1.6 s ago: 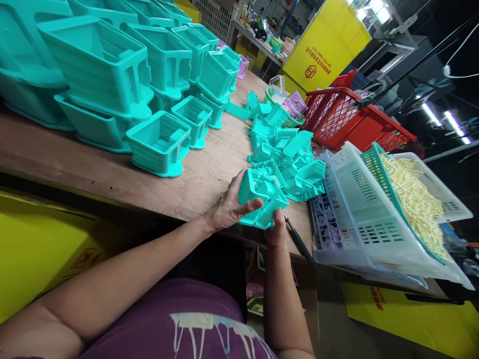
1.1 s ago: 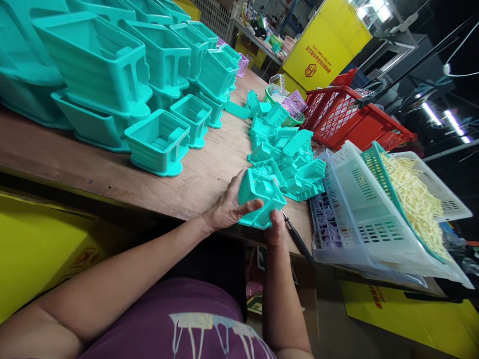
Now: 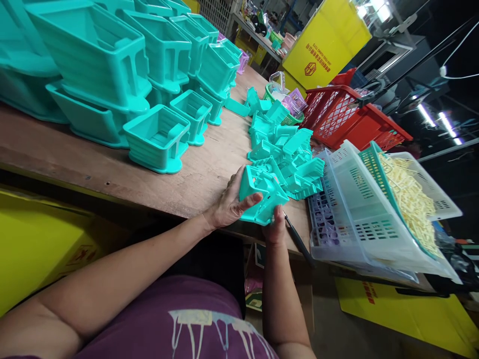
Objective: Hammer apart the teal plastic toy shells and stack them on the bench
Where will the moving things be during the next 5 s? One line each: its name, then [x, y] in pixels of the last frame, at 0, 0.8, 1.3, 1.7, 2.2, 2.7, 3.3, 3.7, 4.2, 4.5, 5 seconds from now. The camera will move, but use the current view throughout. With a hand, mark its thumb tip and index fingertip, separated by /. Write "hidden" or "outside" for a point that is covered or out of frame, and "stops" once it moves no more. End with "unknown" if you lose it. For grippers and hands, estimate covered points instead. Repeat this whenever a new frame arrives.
teal plastic toy shell: [263, 194] [261, 196] [253, 193] [250, 201] [261, 193] [248, 188] [264, 197] [255, 192] [246, 188] [258, 192] [258, 191]
left hand: [264, 195]/[250, 165] [264, 198]/[251, 165] [257, 224]/[248, 171] [250, 218]/[250, 180] [262, 217]/[269, 176] [252, 204]/[253, 168] [258, 222]/[254, 165] [266, 221]/[254, 175] [229, 191]/[226, 157] [268, 187]/[264, 161] [254, 178]/[261, 176]
right hand: [280, 204]/[268, 183] [272, 207]/[269, 181] [260, 204]/[273, 179] [237, 217]/[253, 172] [290, 186]/[269, 175] [235, 196]/[250, 169] [271, 208]/[281, 175] [235, 202]/[252, 175] [250, 198]/[268, 171] [245, 208]/[269, 160] [280, 183]/[261, 170]

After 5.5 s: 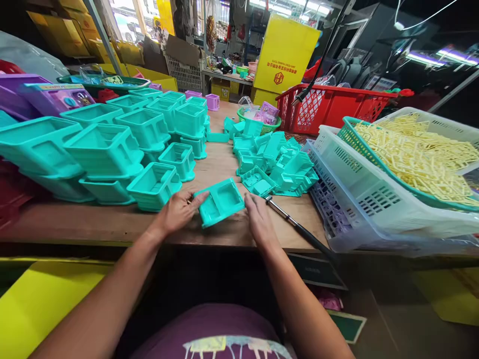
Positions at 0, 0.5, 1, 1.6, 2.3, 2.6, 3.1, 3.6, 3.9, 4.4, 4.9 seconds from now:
teal plastic toy shell: [220, 201] [231, 203] [231, 202] [234, 201] [232, 201] [238, 198] stops
small black-handled hammer: [298, 226] [294, 215] [284, 196] [281, 217] [261, 212] [250, 215] [249, 192] [278, 217] [286, 227] [257, 228] [277, 233]
left hand: [210, 195]/[207, 203] [228, 182]/[218, 197] [228, 182]/[217, 197] [227, 181]/[214, 194] [221, 179]/[216, 193] [222, 178]/[223, 190] [217, 174]/[223, 184] [232, 216]/[233, 213] [230, 217]/[232, 217] stops
right hand: [254, 197]/[244, 193] [295, 219]/[293, 225] [285, 205]/[278, 205] [288, 225]/[279, 218] [273, 219]/[265, 208] [261, 225]/[254, 213] [261, 199]/[257, 194] [286, 230]/[280, 217] [293, 240]/[286, 225] [264, 233]/[256, 223] [283, 241]/[276, 229]

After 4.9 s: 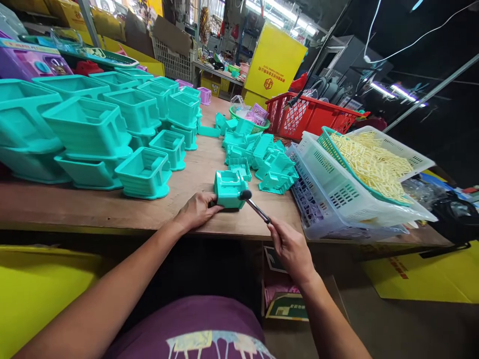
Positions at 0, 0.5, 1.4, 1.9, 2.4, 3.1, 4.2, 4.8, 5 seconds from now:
teal plastic toy shell: [230, 189] [215, 189] [222, 186] [231, 190] [225, 191] [199, 177] [166, 125] stops
small black-handled hammer: [266, 218] [270, 212] [283, 223] stops
teal toy shell half: hidden [240, 167] [240, 167] [240, 167] [240, 167] [240, 167] [233, 168] [230, 178] [230, 179]
left hand: [224, 206]/[224, 207] [203, 191]/[211, 196] [225, 209]/[215, 169] [237, 200]/[231, 178] [220, 209]/[217, 184] [196, 193]/[180, 157] [226, 169]/[223, 150] [253, 153]/[246, 150] [266, 148]/[256, 143]
right hand: [269, 227]/[264, 217] [275, 217]/[273, 214] [235, 196]/[232, 198] [236, 179]/[230, 176] [251, 194]/[245, 180] [220, 178]/[217, 162] [237, 180]/[236, 181] [246, 165]/[245, 167] [230, 179]/[237, 166]

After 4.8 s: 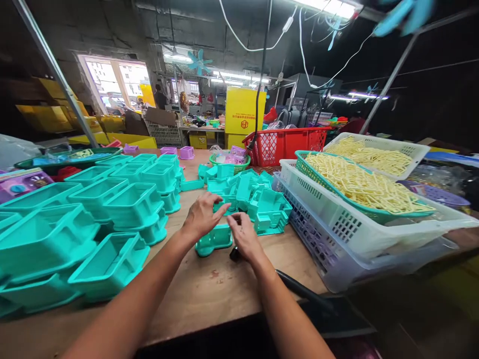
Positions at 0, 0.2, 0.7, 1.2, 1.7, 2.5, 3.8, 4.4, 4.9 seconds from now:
teal toy shell half: [215, 238] [216, 239] [211, 246] [220, 246] [221, 245] [217, 231] [212, 247] [214, 245] [232, 234]
teal toy shell half: hidden [241, 196] [221, 190] [184, 251] [189, 250] hidden [179, 253] stops
left hand: [230, 204]/[225, 202] [248, 191]/[237, 188] [219, 198]/[214, 187] [175, 250]/[177, 225] [198, 255]/[181, 228] unknown
right hand: [227, 220]/[229, 219] [215, 239]/[220, 221] [224, 233]/[223, 230] [241, 240]/[247, 223] [232, 244]/[243, 226] [212, 243]/[217, 208] [215, 277]/[219, 211] [219, 275]/[221, 212] [247, 247]/[227, 219]

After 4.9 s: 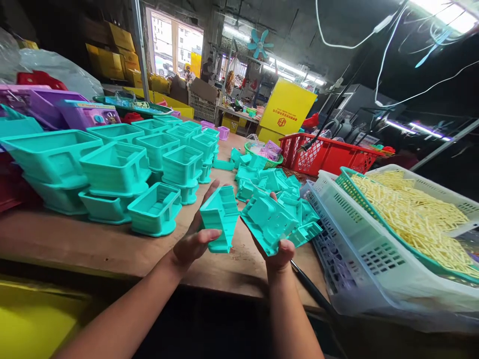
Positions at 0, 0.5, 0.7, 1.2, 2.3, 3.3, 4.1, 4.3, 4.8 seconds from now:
teal toy shell half: [268, 221] [268, 222] [268, 222] [259, 224] [245, 223] stops
left hand: [217, 229]/[216, 185] [219, 232]/[214, 185] [218, 233]/[213, 185] [235, 243]/[222, 186] [231, 222]/[220, 194] [231, 217]/[220, 196] [232, 220]/[218, 195] stops
right hand: [280, 237]/[261, 206] [282, 238]/[262, 206] [282, 238]/[261, 207] [265, 242]/[253, 205] [248, 227]/[247, 197] [250, 220]/[245, 200] stops

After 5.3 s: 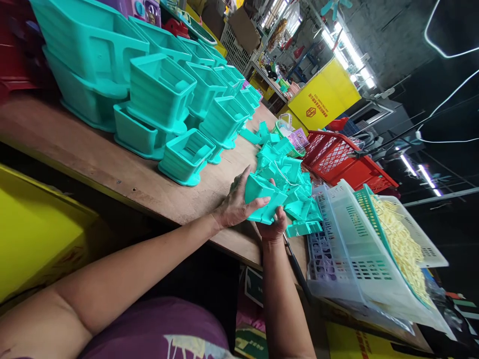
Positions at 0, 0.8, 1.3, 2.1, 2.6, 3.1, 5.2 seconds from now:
teal toy shell half: [274, 203] [265, 194] [278, 201] [271, 206] [265, 202] [282, 206] [278, 236]
teal toy shell half: [257, 196] [251, 189] [252, 202] [258, 213] [257, 222] [274, 222] [268, 224]
left hand: [268, 199]/[253, 165] [266, 206]/[249, 176] [254, 220]/[256, 197] [260, 220]/[262, 181] [260, 211]/[260, 191] unknown
right hand: [280, 205]/[271, 181] [272, 197]/[275, 181] [241, 205]/[248, 188] [267, 206]/[275, 187] [259, 206]/[267, 187] [286, 221]/[288, 195] unknown

